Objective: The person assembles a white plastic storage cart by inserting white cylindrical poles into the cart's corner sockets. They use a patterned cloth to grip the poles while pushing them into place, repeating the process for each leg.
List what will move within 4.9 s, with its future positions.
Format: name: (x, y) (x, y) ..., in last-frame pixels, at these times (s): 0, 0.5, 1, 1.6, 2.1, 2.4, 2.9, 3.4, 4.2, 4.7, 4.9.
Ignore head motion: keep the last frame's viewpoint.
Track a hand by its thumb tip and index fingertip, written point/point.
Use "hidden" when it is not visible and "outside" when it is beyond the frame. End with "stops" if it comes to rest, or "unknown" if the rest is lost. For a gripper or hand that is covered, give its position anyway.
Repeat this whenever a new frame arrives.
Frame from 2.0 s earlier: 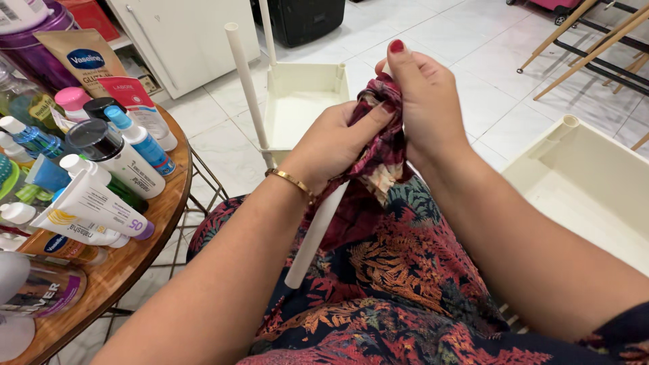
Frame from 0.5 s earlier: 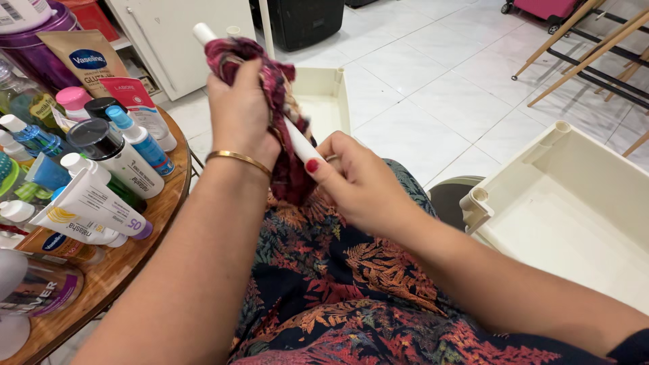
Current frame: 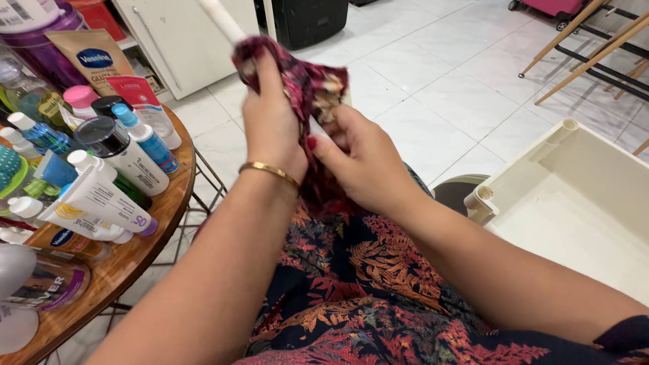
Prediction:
maroon patterned cloth: (309, 106) (299, 113) (294, 109) (297, 108) (276, 91) (317, 117) (330, 195) (320, 240) (331, 224) stops
white plastic pole: (279, 86) (281, 103) (276, 99) (273, 95) (261, 92) (302, 103) (402, 99) (406, 98) (396, 90) (323, 106) (320, 105)
white plastic storage cart: (346, 96) (346, 96) (346, 96) (346, 96) (346, 96) (346, 96) (346, 96) (346, 96) (299, 108) (283, 118) (280, 115)
left hand: (252, 52)/(285, 63) (243, 65)/(278, 81) (234, 60)/(275, 81) (229, 50)/(271, 72) (194, 20)/(244, 50) (310, 32)/(309, 54) (363, 167)/(350, 166) (344, 214)/(331, 194) (339, 168)/(318, 153) (322, 168)/(319, 160) (324, 171)/(319, 161)
right hand: (313, 133)/(318, 130) (329, 144)/(320, 155) (327, 138)/(325, 150) (321, 139)/(323, 149) (318, 131)/(315, 158) (364, 64)/(365, 85) (435, 22)/(438, 57) (429, 42)/(419, 73) (383, 75)/(382, 97) (301, 103)/(316, 116) (298, 107)/(316, 115)

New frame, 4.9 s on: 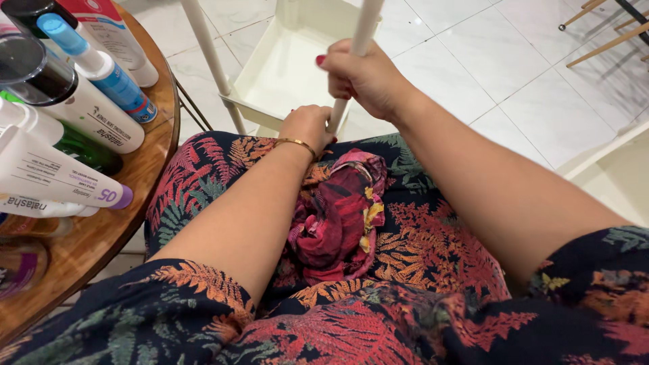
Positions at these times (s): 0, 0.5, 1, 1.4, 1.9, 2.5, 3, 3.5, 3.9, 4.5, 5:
white plastic pole: (353, 59) (356, 45) (357, 49) (347, 52) (358, 59) (363, 62) (368, 60) (371, 57) (363, 61) (359, 61) (358, 60)
right hand: (321, 56)/(344, 72) (319, 66)/(341, 76) (324, 42)/(337, 63) (331, 3)/(333, 38) outside/(348, 23) (347, 19)/(354, 51) (348, 27)/(352, 54) (341, 38)/(360, 61) (340, 23)/(355, 46) (343, 2)/(366, 25) (338, 20)/(362, 36)

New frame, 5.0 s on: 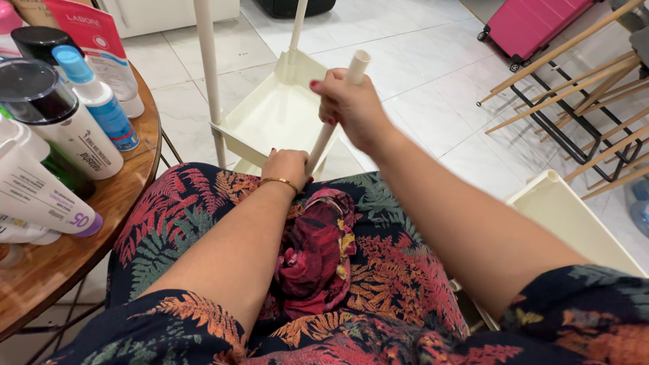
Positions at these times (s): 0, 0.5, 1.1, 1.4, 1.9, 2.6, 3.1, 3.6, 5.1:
white plastic pole: (335, 112) (333, 112) (328, 108) (337, 110) (333, 112) (342, 116) (337, 117) (319, 98) (192, 72)
white plastic storage cart: (282, 117) (280, 116) (278, 115) (282, 117) (281, 116) (277, 117) (273, 117) (261, 112) (281, 125)
left hand: (308, 176)/(305, 168) (307, 175)/(305, 169) (305, 176)/(302, 169) (307, 175)/(304, 168) (305, 174)/(302, 167) (305, 171)/(307, 168) (304, 171)/(307, 167) (296, 156)/(293, 154) (298, 175)/(293, 152)
right hand: (319, 80)/(338, 94) (317, 76)/(322, 94) (315, 74)/(318, 94) (326, 59)/(342, 81) (340, 39)/(381, 3) (344, 132)/(364, 121) (341, 130)/(353, 123) (288, 116)/(285, 114) (532, 221)/(533, 215)

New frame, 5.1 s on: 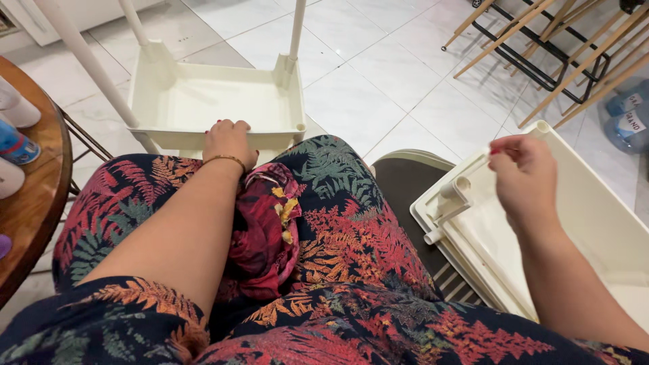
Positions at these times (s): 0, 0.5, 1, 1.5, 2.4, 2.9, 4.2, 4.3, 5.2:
maroon patterned cloth: (266, 231) (257, 233) (291, 215) (321, 115) (261, 101) (233, 103) (318, 190) (314, 189) (320, 199)
white plastic pole: (489, 269) (489, 267) (565, 140) (347, 135) (269, 147) (233, 128) (386, 100) (379, 104) (346, 113)
white plastic storage cart: (218, 101) (203, 131) stops
left hand: (256, 152)/(246, 129) (276, 186)/(256, 181) (295, 148)/(297, 162) (315, 72)/(309, 47) (206, 28)/(205, 17) (148, 19)/(160, 26) (316, 135)/(328, 133) (312, 135)/(327, 131) (328, 139)/(341, 139)
right hand: (489, 154)/(489, 147) (467, 244)/(474, 241) (557, 98)/(547, 81) (335, 53)/(323, 48) (279, 126)/(274, 154) (279, 150)/(276, 178) unknown

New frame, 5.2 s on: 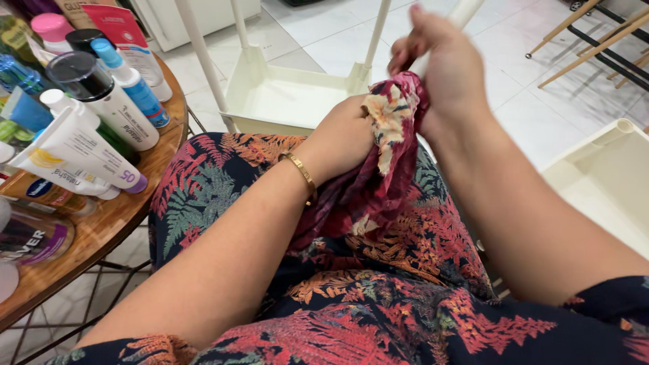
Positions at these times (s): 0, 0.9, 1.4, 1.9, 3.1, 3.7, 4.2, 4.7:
maroon patterned cloth: (380, 157) (331, 108) (284, 83) (320, 95) (289, 85) (338, 109) (308, 88) (262, 90)
white plastic pole: (411, 79) (321, 102) (289, 89) (310, 96) (279, 76) (318, 100) (293, 84) (282, 96)
left hand: (390, 118)/(401, 120) (319, 53)/(330, 44) (208, 17)/(231, 25) (255, 45)/(273, 49) (204, 12)/(228, 19) (268, 38)/(285, 48) (222, 8)/(244, 23) (206, 21)/(225, 27)
right hand: (423, 19)/(428, 43) (387, 76)/(389, 88) (359, 143)/(357, 178) (354, 139)/(359, 151) (353, 152)/(361, 164) (372, 127)/(359, 136) (348, 154)/(353, 157) (346, 156)/(358, 155)

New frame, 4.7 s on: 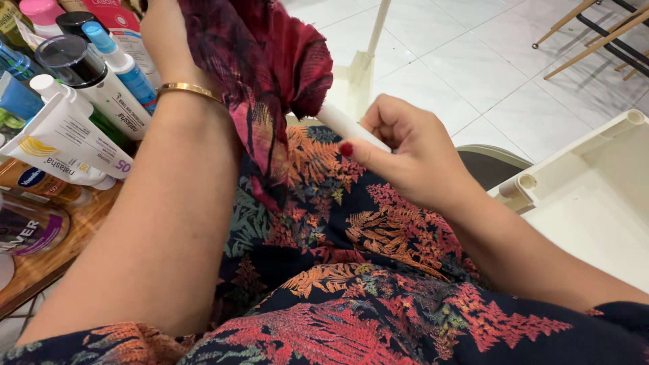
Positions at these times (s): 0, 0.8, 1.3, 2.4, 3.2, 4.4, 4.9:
maroon patterned cloth: (264, 76) (391, 131) (392, 129) (379, 145) (298, 67) (251, 70) (289, 76)
white plastic pole: (284, 81) (476, 40) (447, 49) (415, 63) (291, 47) (291, 60) (289, 49)
left hand: (206, 1)/(225, 8) (400, 99)/(407, 82) (409, 91)/(414, 79) (391, 74)/(408, 67) outside outside unknown
right hand: (350, 145)/(362, 144) outside/(572, 16) (493, 5)/(471, 49) (451, 11)/(433, 33) (369, 121)/(381, 137) (374, 129)/(384, 143) (380, 114)/(372, 130)

